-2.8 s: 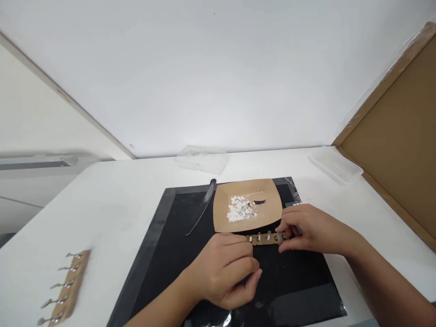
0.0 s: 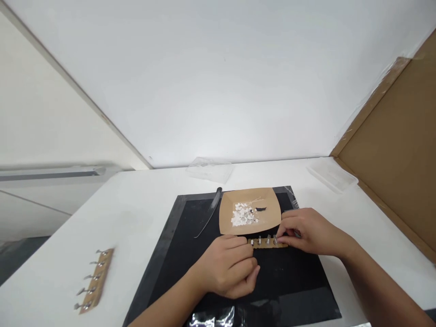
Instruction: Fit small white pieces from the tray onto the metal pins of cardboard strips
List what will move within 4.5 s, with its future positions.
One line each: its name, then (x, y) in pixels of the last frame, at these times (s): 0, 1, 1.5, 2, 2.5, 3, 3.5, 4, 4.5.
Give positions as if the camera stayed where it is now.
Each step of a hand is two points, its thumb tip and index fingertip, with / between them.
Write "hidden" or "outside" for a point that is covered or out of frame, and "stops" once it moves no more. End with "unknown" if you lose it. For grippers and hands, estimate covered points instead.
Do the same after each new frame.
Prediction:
clear plastic sprue of nail tips: (292, 197) (292, 197) (292, 197) (292, 197) (292, 197) (292, 197) (295, 200) (297, 199) (305, 192)
left hand: (254, 262)/(255, 269) (252, 255)/(253, 263) (229, 220)/(244, 210) (198, 207)/(204, 203) (203, 203)/(204, 202) (209, 202)/(209, 203) (211, 203)/(211, 202) (212, 203)/(212, 202) (207, 198)/(205, 196)
right hand: (280, 240)/(280, 242) (274, 242)/(280, 243) (294, 200)/(286, 200) (296, 211)/(292, 218) (307, 191)/(300, 190) (294, 199)/(298, 197) (293, 202)/(297, 202) (297, 195)/(298, 202) (305, 180)/(302, 182)

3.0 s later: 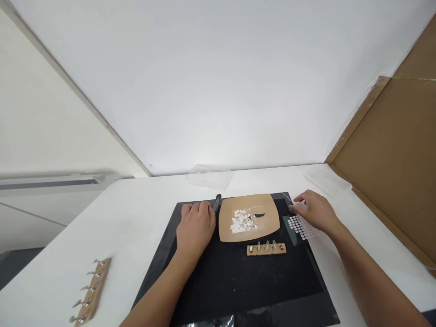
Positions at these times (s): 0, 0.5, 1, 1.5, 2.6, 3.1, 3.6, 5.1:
clear plastic sprue of nail tips: (292, 204) (292, 205) (294, 204) (301, 197) (253, 227) (253, 228) (256, 231) (256, 227)
left hand: (209, 208)/(209, 210) (211, 210)/(211, 208) (212, 210)/(212, 209) (208, 205)/(206, 203) (249, 238)/(254, 229) (248, 235)/(252, 231) (250, 239)/(258, 233) (252, 232)/(250, 231)
right hand: (292, 204)/(296, 203) (291, 208)/(295, 208) (295, 201)/(296, 208) (302, 186)/(299, 188) (265, 225)/(262, 227) (262, 231)/(259, 234) (264, 232)/(262, 233) (263, 242)/(260, 238)

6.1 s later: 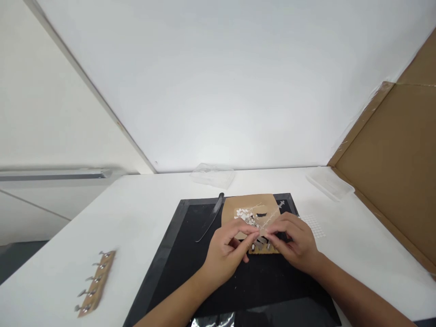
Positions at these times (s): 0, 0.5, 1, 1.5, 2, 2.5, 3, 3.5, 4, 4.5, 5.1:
black curved nail file: (213, 217) (213, 217) (213, 217) (213, 217) (213, 217) (214, 212) (217, 211) (214, 192) (243, 207) (241, 208) (244, 205)
clear plastic sprue of nail tips: (262, 227) (237, 213) (272, 284) (265, 287) stops
single clear nail tip: hidden (282, 215) (302, 202) (279, 210) (280, 208) (279, 209) (281, 208) (279, 209) (270, 216) (264, 204) (251, 203)
left hand: (256, 234)/(259, 234) (237, 212)/(239, 210) (262, 285)/(269, 290) (246, 232)/(242, 244) (210, 215)/(201, 220) (209, 214)/(205, 225) (214, 217)/(210, 226) (210, 199)/(207, 200) (238, 214)/(237, 213) (241, 215)/(242, 220) (240, 219)/(241, 223)
right hand: (269, 234)/(268, 234) (286, 213)/(285, 213) (306, 202)/(305, 198) (283, 210)/(278, 210) (284, 206)/(281, 207) (282, 207)/(279, 208) (283, 206)/(282, 211) (282, 208)/(282, 214) (273, 216)/(273, 221) (267, 205)/(269, 211) (255, 203)/(257, 211)

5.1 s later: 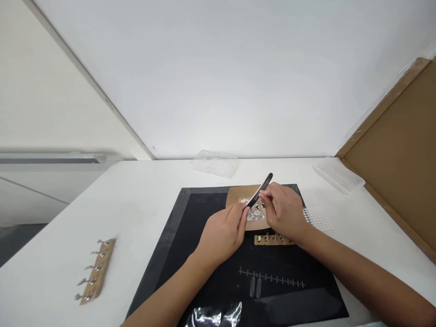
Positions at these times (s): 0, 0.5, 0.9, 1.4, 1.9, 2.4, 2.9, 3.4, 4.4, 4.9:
single clear nail tip: (259, 193) (253, 202) (253, 196) (250, 202) (257, 188) (255, 193) (247, 203) (248, 204) (253, 191) (252, 192)
right hand: (263, 194)/(265, 202) (258, 197)/(261, 208) (258, 197)/(260, 207) (257, 197)/(259, 206) (261, 191)/(264, 201) (259, 195)/(263, 204) (253, 199)/(257, 210) (254, 198)/(257, 208) (258, 193)/(261, 204) (256, 194)/(259, 204)

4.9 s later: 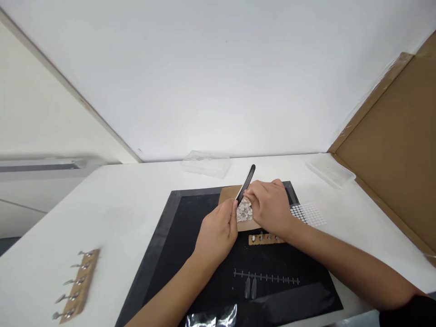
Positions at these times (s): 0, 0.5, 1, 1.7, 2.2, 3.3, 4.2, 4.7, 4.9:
black curved nail file: (243, 191) (243, 193) (243, 189) (240, 193) (245, 194) (245, 194) (207, 186) (208, 190) (210, 187)
single clear nail tip: (245, 193) (242, 201) (258, 182) (262, 181) (258, 182) (254, 186) (255, 186) (261, 204) (264, 214)
left hand: (236, 206)/(239, 214) (235, 206)/(238, 216) (235, 204)/(236, 202) (235, 204)/(233, 203) (237, 207)/(243, 199) (239, 210)/(243, 201) (205, 189)/(205, 200) (207, 192)/(204, 187) (224, 203)/(228, 194)
right hand: (248, 195)/(252, 205) (247, 198)/(250, 207) (259, 181)/(264, 188) (263, 179)/(267, 186) (261, 182)/(263, 188) (259, 185)/(261, 196) (259, 184)/(262, 192) (263, 201)/(270, 209) (268, 212)/(277, 221)

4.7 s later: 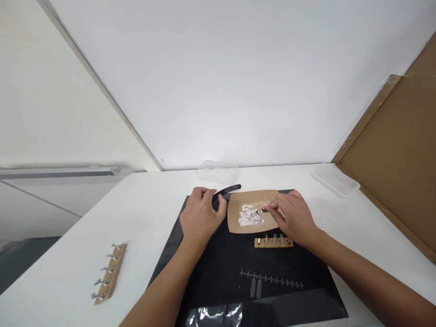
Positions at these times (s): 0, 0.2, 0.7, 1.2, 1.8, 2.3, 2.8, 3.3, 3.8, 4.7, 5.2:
single clear nail tip: (265, 207) (268, 216) (264, 224) (267, 228) (264, 221) (265, 222) (265, 223) (267, 225) (268, 218) (268, 227) (269, 229)
left hand: (218, 196)/(215, 192) (233, 206)/(236, 198) (259, 224)/(268, 224) (265, 229)/(268, 227) (260, 221)/(261, 221) (260, 225)/(261, 224) (263, 226)/(266, 231) (264, 228)/(267, 234) (262, 226)/(264, 230) (264, 230)/(267, 234) (264, 232)/(266, 238)
right hand: (267, 205)/(274, 212) (272, 214)/(279, 223) (273, 229)/(271, 235) (270, 231)/(274, 242) (265, 227)/(270, 222) (268, 222)/(264, 216) (267, 223)/(266, 223) (270, 221)/(271, 228) (274, 216)/(271, 217) (273, 228)/(272, 229) (275, 231)/(274, 232)

